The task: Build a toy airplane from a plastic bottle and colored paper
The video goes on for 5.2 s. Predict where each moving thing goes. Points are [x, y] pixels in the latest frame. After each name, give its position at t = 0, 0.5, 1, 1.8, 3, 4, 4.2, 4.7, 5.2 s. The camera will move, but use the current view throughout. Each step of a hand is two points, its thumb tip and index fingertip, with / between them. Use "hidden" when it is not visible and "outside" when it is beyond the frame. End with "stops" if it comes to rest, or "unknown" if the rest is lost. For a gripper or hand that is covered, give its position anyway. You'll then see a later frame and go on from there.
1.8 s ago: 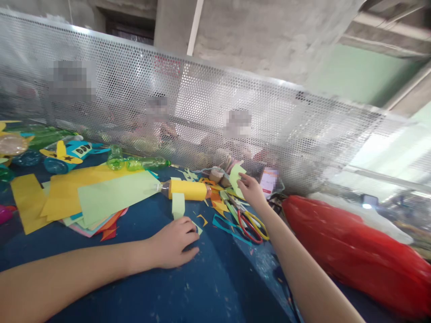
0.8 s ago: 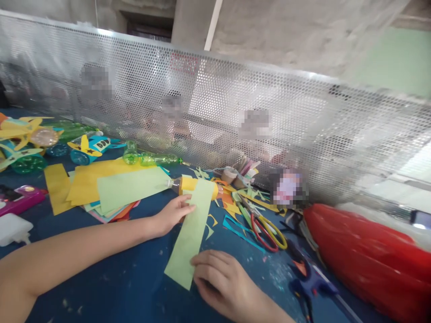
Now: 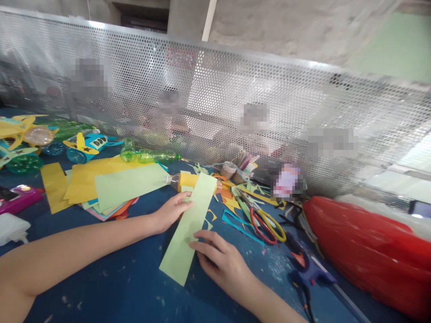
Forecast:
light green paper strip: [189, 229] [190, 231] [191, 228] [190, 231] [191, 223] [189, 228] [187, 232] [190, 233] [199, 218]
left hand: [196, 202]/[197, 195] [196, 208]/[199, 199] [193, 207]/[198, 197] [197, 207]/[199, 198] [197, 207]/[199, 196] [195, 203]/[195, 198] [194, 202]/[194, 196] [198, 211]/[203, 204] [197, 203]/[198, 198]
right hand: [204, 252]/[189, 246] [204, 253]/[191, 250] [206, 250]/[189, 246] [203, 250]/[193, 253] [202, 252]/[191, 252] [199, 260]/[189, 250] [202, 254]/[189, 246] [209, 249]/[190, 243] [214, 238]/[204, 235]

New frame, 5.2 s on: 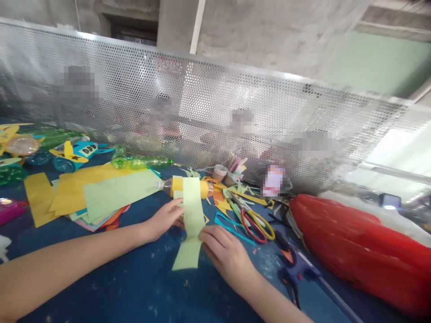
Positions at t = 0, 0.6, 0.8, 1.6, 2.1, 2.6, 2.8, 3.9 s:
light green paper strip: [192, 223] [267, 169] [256, 173] [225, 184] [229, 187] stops
yellow paper strip: [249, 196] hidden hidden hidden hidden hidden [244, 187] [202, 269]
left hand: [189, 208]/[191, 203] [193, 213]/[195, 213] [193, 213]/[196, 214] [191, 216]/[196, 215] [191, 216]/[197, 218] [192, 216]/[197, 218] [192, 216]/[197, 218] [194, 243]/[206, 247]
right hand: [206, 241]/[197, 239] [244, 172]/[243, 173] [231, 177]/[230, 176] [239, 188]/[235, 186] [249, 199]/[249, 195] [254, 198]/[253, 194] [262, 188]/[258, 183] [215, 237]/[213, 240]

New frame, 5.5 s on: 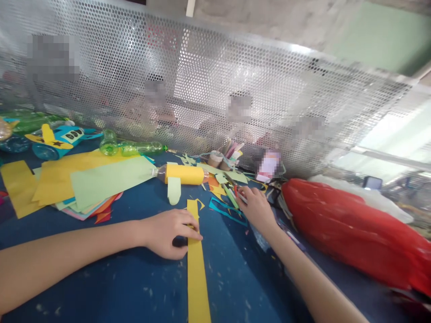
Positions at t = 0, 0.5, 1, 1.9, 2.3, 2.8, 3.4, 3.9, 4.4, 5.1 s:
white marker pen: hidden hidden hidden [232, 187] [212, 207] [217, 222] [214, 220] [214, 221] [218, 215] [214, 218]
black marker cap: hidden hidden hidden [211, 185] [195, 213] [191, 220] [193, 220] [193, 223] hidden hidden
left hand: [187, 246]/[204, 243] [190, 243]/[199, 241] [194, 236]/[197, 234] [192, 227]/[195, 224] [192, 215]/[192, 214] [196, 224]/[193, 222] [195, 224]/[190, 224] [193, 222]/[185, 229] [193, 238]/[194, 235] [193, 242]/[191, 238]
right hand: [238, 197]/[239, 196] [241, 202]/[237, 202] [241, 202]/[238, 204] [239, 183]/[239, 187] [218, 197]/[219, 203] [201, 217]/[206, 218] [206, 212]/[209, 221] [211, 211]/[213, 220] [207, 207]/[210, 210] [205, 210]/[212, 216]

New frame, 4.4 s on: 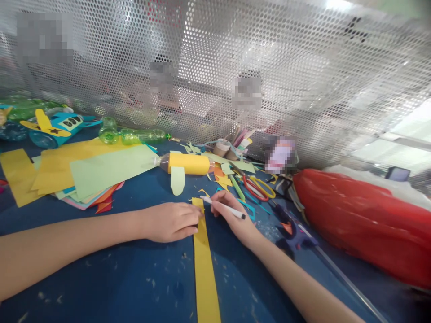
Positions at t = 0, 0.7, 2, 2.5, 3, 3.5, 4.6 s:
yellow paper strip: [204, 263] [203, 259] [203, 260] [203, 261] [206, 262] [210, 271] [209, 218]
white marker pen: [224, 207] [219, 210] [224, 210] [228, 210] [234, 200] [232, 201] [225, 201]
left hand: [196, 231]/[198, 228] [197, 234]/[194, 231] [197, 233]/[197, 229] [196, 234]/[198, 229] [197, 234]/[197, 229] [194, 246]/[193, 242] [201, 224]/[205, 226]
right hand: [212, 199]/[215, 202] [209, 202]/[217, 208] [214, 201]/[223, 208] [218, 203]/[226, 209] [234, 186]/[227, 193] [232, 188]/[222, 196] [211, 206]/[216, 200]

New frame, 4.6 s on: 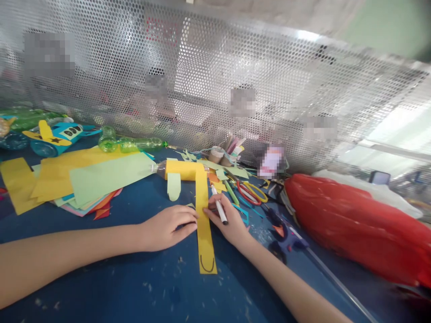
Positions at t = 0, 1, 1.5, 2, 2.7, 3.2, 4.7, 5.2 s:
white marker pen: [219, 205] [226, 211] [224, 212] [220, 215] [221, 214] [221, 214] [222, 214] [226, 212]
left hand: [196, 226]/[200, 230] [184, 214]/[185, 224] [198, 251]/[206, 231] [198, 249]/[206, 232] stops
right hand: [206, 210]/[211, 204] [213, 203]/[219, 209] [212, 202]/[223, 213] [207, 206]/[218, 215] [209, 205]/[219, 213] [209, 205]/[218, 213] [208, 205]/[218, 213] [215, 204]/[225, 212]

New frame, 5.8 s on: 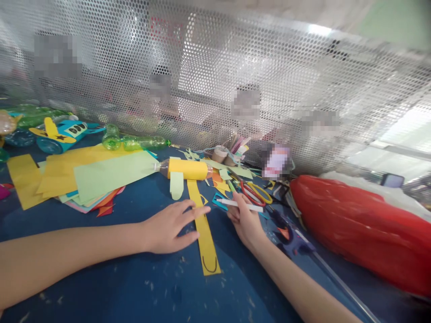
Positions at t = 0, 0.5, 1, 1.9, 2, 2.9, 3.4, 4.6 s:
white marker pen: [240, 205] [219, 207] [209, 208] [207, 208] [211, 205] [210, 205] [211, 207] [233, 189]
black marker cap: hidden [185, 203] [186, 206] [170, 214] [170, 214] [186, 208] [187, 207] hidden
left hand: [195, 231]/[208, 210] [184, 206]/[190, 199] [186, 211]/[193, 202] [177, 201]/[184, 191] [173, 205]/[186, 193] [185, 212]/[187, 210] [186, 211]/[188, 208] [187, 203]/[188, 204]
right hand: [232, 192]/[239, 206] [221, 202]/[226, 208] [211, 207]/[211, 207] [218, 202]/[214, 205] [222, 200]/[218, 203] [222, 199]/[218, 203] [218, 200]/[214, 203] [234, 189]/[231, 185]

